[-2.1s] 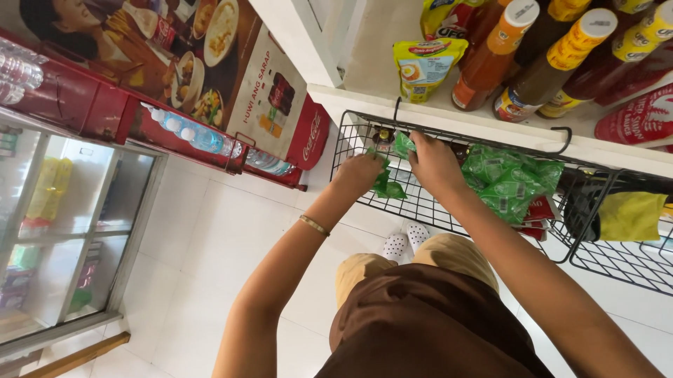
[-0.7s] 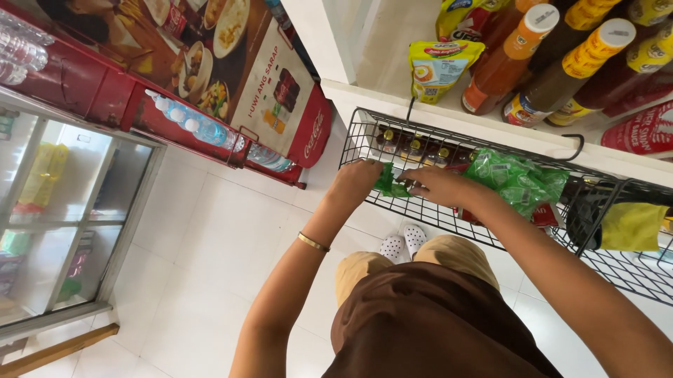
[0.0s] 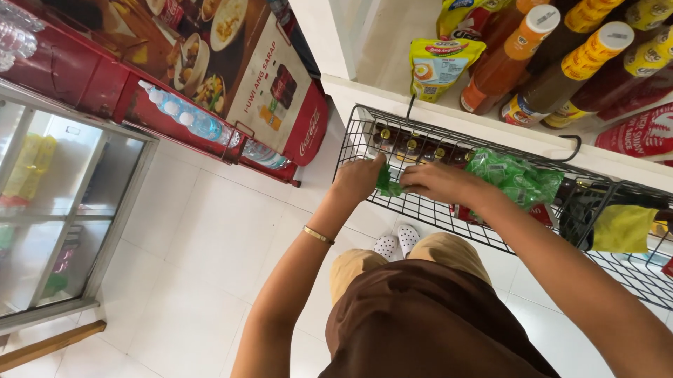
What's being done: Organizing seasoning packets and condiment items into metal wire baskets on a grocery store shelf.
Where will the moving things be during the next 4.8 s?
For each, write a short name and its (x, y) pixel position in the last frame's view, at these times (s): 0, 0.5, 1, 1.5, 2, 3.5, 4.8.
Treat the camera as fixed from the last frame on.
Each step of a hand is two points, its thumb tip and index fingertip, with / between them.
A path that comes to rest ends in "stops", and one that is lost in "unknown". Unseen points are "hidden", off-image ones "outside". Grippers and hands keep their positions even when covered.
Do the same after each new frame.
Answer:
green seasoning sachet: (386, 175) (365, 166) (382, 170) (382, 170) (382, 170) (382, 170) hidden
green seasoning sachet: hidden hidden (453, 191) (462, 195) (459, 192) (475, 178) (400, 165)
left hand: (367, 171)/(380, 161) (335, 170)/(350, 145) (364, 185)/(373, 171) (457, 198)/(441, 189) (449, 198)/(441, 178) (475, 189)/(465, 173) (383, 156)/(397, 156)
right hand: (410, 191)/(399, 188) (385, 163)/(379, 157) (471, 193)/(464, 177) (527, 207)/(538, 182) (524, 205)/(539, 186) (523, 221)/(536, 204) (527, 194)/(528, 184)

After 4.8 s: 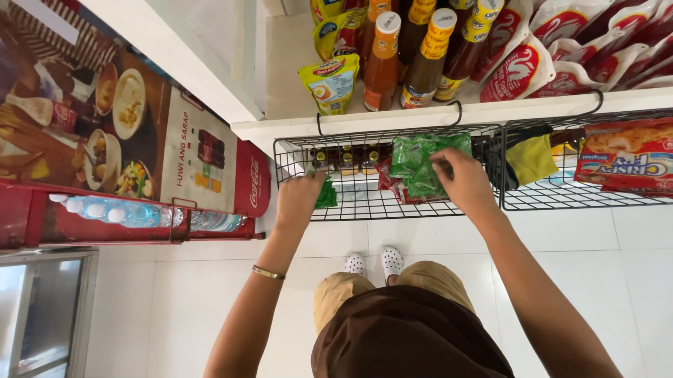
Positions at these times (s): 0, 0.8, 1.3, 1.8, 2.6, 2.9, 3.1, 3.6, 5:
green seasoning sachet: hidden (408, 161) (359, 171) (330, 178) (317, 177) (317, 182) hidden hidden hidden
green seasoning sachet: hidden hidden hidden (403, 163) (384, 166) (337, 171) (332, 174) (342, 170) (312, 172)
left hand: (306, 182)/(319, 177) (354, 179)/(360, 162) (346, 168)/(360, 147) (317, 176)/(320, 167) (316, 196)/(324, 181) (296, 176)/(306, 156) (309, 163)/(317, 153) (319, 159)/(323, 156) (296, 172)/(301, 173)
right hand: (434, 169)/(431, 161) (434, 165)/(437, 159) (401, 172)/(402, 164) (414, 171)/(417, 163) (392, 166)/(393, 161) (336, 162)/(338, 156) (332, 167)/(331, 163) (348, 171)/(346, 159) (350, 157)/(348, 150)

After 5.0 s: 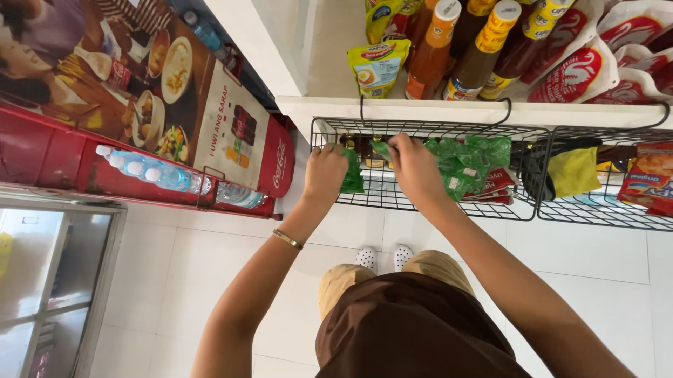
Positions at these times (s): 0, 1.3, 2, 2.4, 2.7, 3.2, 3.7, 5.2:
green seasoning sachet: (382, 150) (346, 161) hidden hidden hidden hidden hidden hidden
green seasoning sachet: hidden hidden (431, 163) (416, 161) (415, 153) (355, 165) (363, 169) hidden
left hand: (334, 160)/(339, 161) (332, 171)/(344, 161) (364, 170)/(361, 163) (373, 160)/(370, 152) (351, 156)/(357, 150) (335, 158)/(350, 147) (349, 164)/(361, 153) (349, 153)/(355, 153)
right hand: (391, 152)/(390, 144) (388, 152)/(386, 142) (372, 190)/(374, 183) (428, 176)/(423, 146) (418, 157)/(417, 154) (360, 165)/(350, 158) (437, 166)/(445, 148) (462, 165)/(456, 159)

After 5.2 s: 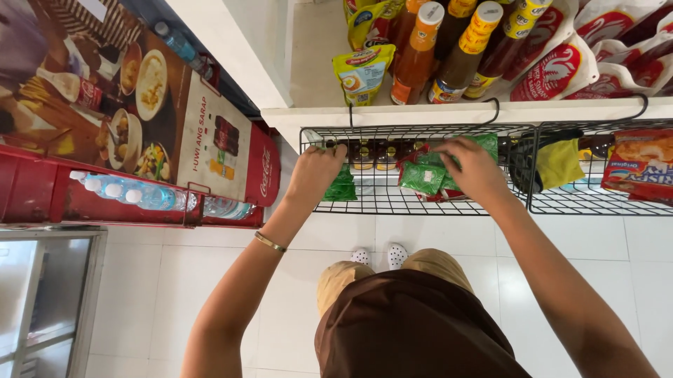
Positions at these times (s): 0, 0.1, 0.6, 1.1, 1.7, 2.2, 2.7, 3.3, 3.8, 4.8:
green seasoning sachet: (423, 177) (423, 177) (423, 177) (410, 172) (331, 162) (322, 164) (328, 156) hidden hidden hidden
green seasoning sachet: hidden hidden hidden hidden hidden hidden hidden (399, 156) (328, 158) (322, 152)
left hand: (330, 154)/(337, 154) (332, 153)/(340, 151) (327, 156)/(337, 155) (353, 177)/(333, 159) (337, 188)/(331, 176) (330, 183)/(327, 178) (340, 174)/(331, 162) (357, 166)/(339, 154) (351, 193)/(331, 167) (323, 161)/(329, 162)
right hand: (442, 158)/(437, 153) (453, 154)/(446, 149) (460, 155)/(454, 150) (416, 190)/(415, 161) (352, 149)/(345, 141) (333, 164)/(330, 158) (423, 175)/(426, 156) (411, 166)/(414, 165) (330, 163)/(335, 163) (349, 152)/(316, 147)

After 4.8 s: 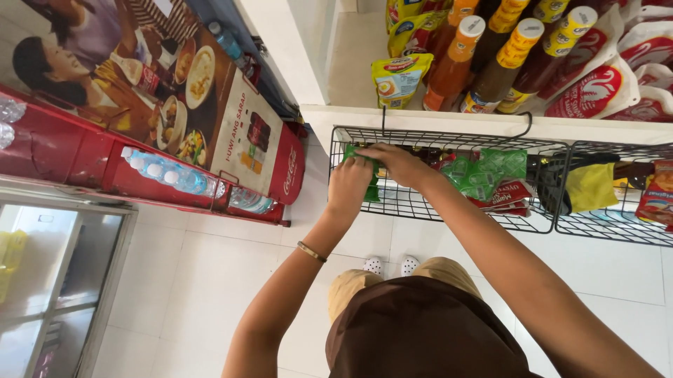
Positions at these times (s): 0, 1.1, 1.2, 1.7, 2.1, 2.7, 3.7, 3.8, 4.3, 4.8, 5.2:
green seasoning sachet: hidden hidden hidden hidden (457, 169) (462, 166) (373, 156) (366, 156) (363, 158) (360, 160) hidden
green seasoning sachet: hidden hidden hidden hidden hidden hidden (465, 171) (465, 171) (465, 171) (457, 173) (450, 175)
left hand: (359, 165)/(365, 167) (344, 164)/(346, 170) (345, 163)/(347, 165) (356, 174)/(360, 169) (398, 167)/(373, 152) (387, 175)/(369, 162) (380, 174)/(368, 167) (379, 174)/(366, 168) (356, 179)/(368, 158) (388, 175)/(374, 162) (378, 169)/(366, 161)
right hand: (386, 159)/(354, 150) (359, 168)/(359, 163) (355, 170)/(357, 167) (449, 185)/(450, 156) (464, 190)/(468, 170) (471, 178)/(471, 168) (382, 159)/(383, 160) (374, 160)/(375, 158) (367, 167)/(362, 161) (437, 187)/(441, 158) (447, 179)/(455, 169)

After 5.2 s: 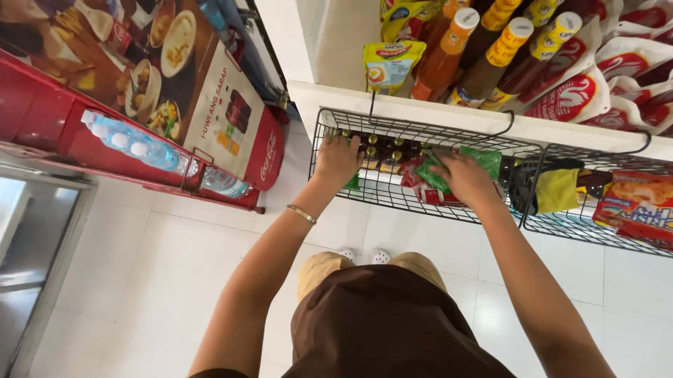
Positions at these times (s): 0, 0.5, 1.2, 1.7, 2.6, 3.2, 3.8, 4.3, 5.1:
green seasoning sachet: (433, 162) (370, 140) (353, 144) (359, 144) hidden hidden hidden hidden hidden
green seasoning sachet: (483, 161) (483, 161) (483, 161) (472, 160) (346, 139) (349, 132) (352, 134) hidden hidden
green seasoning sachet: (434, 180) (434, 180) (434, 180) (434, 180) (434, 180) (434, 180) (402, 145) (311, 139) (323, 144)
left hand: (362, 154)/(351, 145) (363, 156)/(355, 149) (344, 148)/(347, 149) (367, 158)/(353, 141) (348, 169)/(342, 162) (358, 156)/(346, 134) (359, 160)/(356, 141) (336, 225)/(347, 214) (352, 208)/(336, 178)
right hand: (429, 166)/(437, 157) (372, 147)/(370, 136) (359, 159)/(359, 134) (475, 177)/(481, 155) (366, 147)/(353, 133) (397, 143)/(386, 136) (405, 154)/(407, 143) (365, 144)/(347, 133) (348, 151)/(349, 126)

